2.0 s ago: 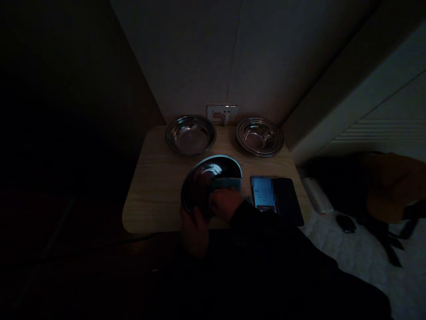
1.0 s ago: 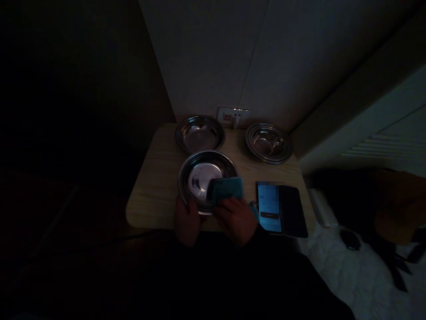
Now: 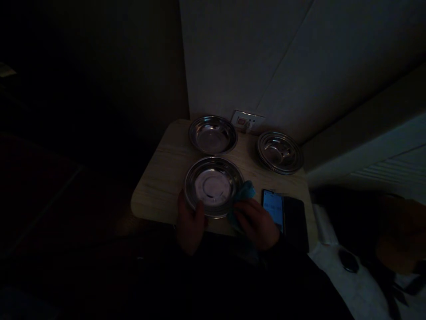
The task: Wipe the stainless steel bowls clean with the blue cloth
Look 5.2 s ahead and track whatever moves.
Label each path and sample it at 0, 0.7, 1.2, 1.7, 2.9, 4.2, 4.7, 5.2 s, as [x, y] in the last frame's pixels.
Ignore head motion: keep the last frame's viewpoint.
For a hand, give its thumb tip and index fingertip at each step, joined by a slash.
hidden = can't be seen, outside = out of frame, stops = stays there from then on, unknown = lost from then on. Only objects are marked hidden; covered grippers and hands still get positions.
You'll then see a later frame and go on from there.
stainless steel bowl: [214, 187] [218, 186] [219, 186] [221, 186] [224, 187] stops
blue cloth: [244, 196] [234, 192] [237, 192] [238, 192] [247, 194] [237, 194] [232, 195] [244, 196]
left hand: [201, 200]/[185, 190] [197, 194]/[192, 178] [198, 193]/[193, 178] [199, 192]/[195, 175] [204, 194]/[196, 178] [204, 194]/[199, 178] [204, 194]/[200, 177] [205, 192]/[199, 182]
right hand: [237, 212]/[231, 207] [225, 216]/[222, 214] [227, 215]/[223, 214] [227, 216]/[224, 214] [238, 215]/[234, 213] [225, 213]/[224, 213] [221, 213]/[221, 215] [236, 219]/[231, 215]

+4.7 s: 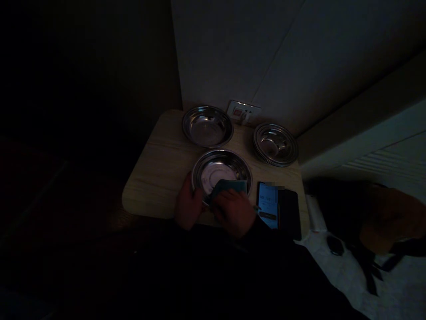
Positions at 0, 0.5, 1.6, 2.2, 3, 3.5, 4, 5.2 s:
stainless steel bowl: [221, 180] [220, 180] [221, 181] [224, 186] [226, 189] [226, 189] [224, 189] [225, 186]
blue cloth: [229, 188] [241, 189] [224, 189] [230, 191] [228, 192] [233, 191] [226, 190] [239, 196]
left hand: [200, 187]/[195, 171] [201, 186]/[195, 175] [195, 194]/[190, 184] [199, 192]/[193, 180] [198, 195]/[192, 185] [198, 194]/[191, 185] [197, 193]/[191, 183] [201, 192]/[201, 187]
right hand: [218, 207]/[218, 208] [233, 211]/[228, 208] [205, 210]/[204, 210] [218, 214]/[215, 215] [215, 216]/[212, 216] [217, 219]/[213, 218] [214, 216]/[212, 217] [230, 223]/[225, 215]

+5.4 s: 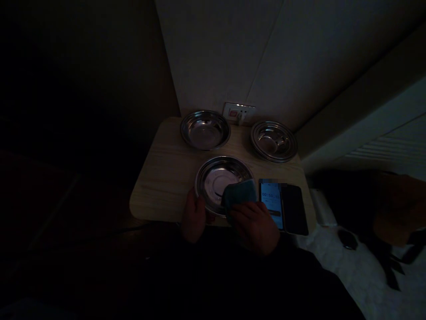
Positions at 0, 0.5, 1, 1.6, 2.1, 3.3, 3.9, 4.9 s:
stainless steel bowl: [224, 187] [224, 182] [224, 182] [221, 180] stops
blue cloth: [240, 194] [236, 190] [237, 191] [246, 187] [246, 188] [232, 188] [235, 187] [238, 186]
right hand: [232, 219]/[227, 215] [223, 215]/[221, 215] [221, 214]/[220, 213] [238, 212]/[234, 210] [237, 211]/[233, 209] [221, 212]/[219, 211] [226, 210]/[222, 209] [227, 210]/[225, 209]

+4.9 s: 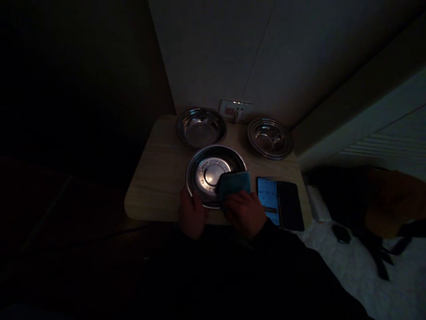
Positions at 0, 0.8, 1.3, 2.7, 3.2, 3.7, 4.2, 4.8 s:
blue cloth: [234, 184] [237, 188] [238, 187] [244, 180] [241, 185] [241, 186] [236, 186] [245, 184]

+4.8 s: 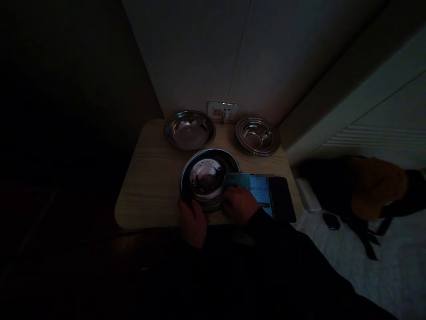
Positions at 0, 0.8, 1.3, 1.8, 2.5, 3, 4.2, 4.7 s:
stainless steel bowl: [210, 180] [205, 178] [204, 177] [203, 179] [203, 179] [202, 177] stops
blue cloth: [237, 181] [234, 182] [229, 179] [226, 180] [236, 180] [231, 183] [215, 184] [211, 183]
left hand: [194, 200]/[189, 196] [191, 199]/[190, 197] [188, 196]/[187, 192] [186, 197]/[185, 192] [184, 199]/[178, 193] [190, 197]/[179, 191] [186, 199]/[186, 195] [185, 197]/[186, 194]
right hand: [222, 203]/[220, 204] [218, 206]/[217, 207] [220, 206]/[218, 205] [220, 208]/[217, 207] [233, 199]/[229, 196] [223, 205]/[218, 201] [209, 210]/[207, 209] [203, 208]/[202, 208]

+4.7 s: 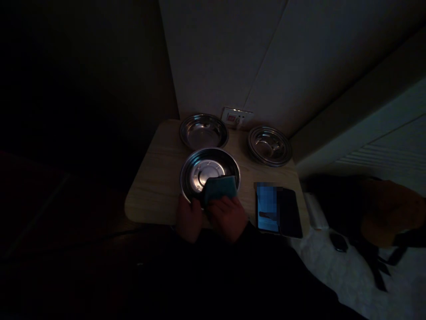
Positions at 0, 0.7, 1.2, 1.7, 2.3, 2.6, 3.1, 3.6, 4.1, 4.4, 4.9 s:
blue cloth: [220, 188] [239, 182] [238, 186] [230, 188] [238, 187] [224, 189] [251, 182] [238, 186] [232, 187] [228, 188] [225, 189]
left hand: [193, 199]/[194, 195] [194, 196]/[193, 189] [197, 197]/[196, 194] [196, 198]/[197, 195] [198, 197]/[199, 195] [197, 199]/[199, 199] [197, 196]/[197, 191] [201, 194]/[198, 189] [198, 193]/[199, 188] stops
right hand: [210, 212]/[209, 211] [232, 205]/[229, 203] [228, 208]/[226, 207] [218, 211]/[216, 209] [225, 211]/[222, 209] [212, 213]/[209, 211] [244, 200]/[239, 197] [233, 206]/[227, 202] [225, 208]/[221, 206] [222, 209]/[218, 207] [217, 211]/[214, 209]

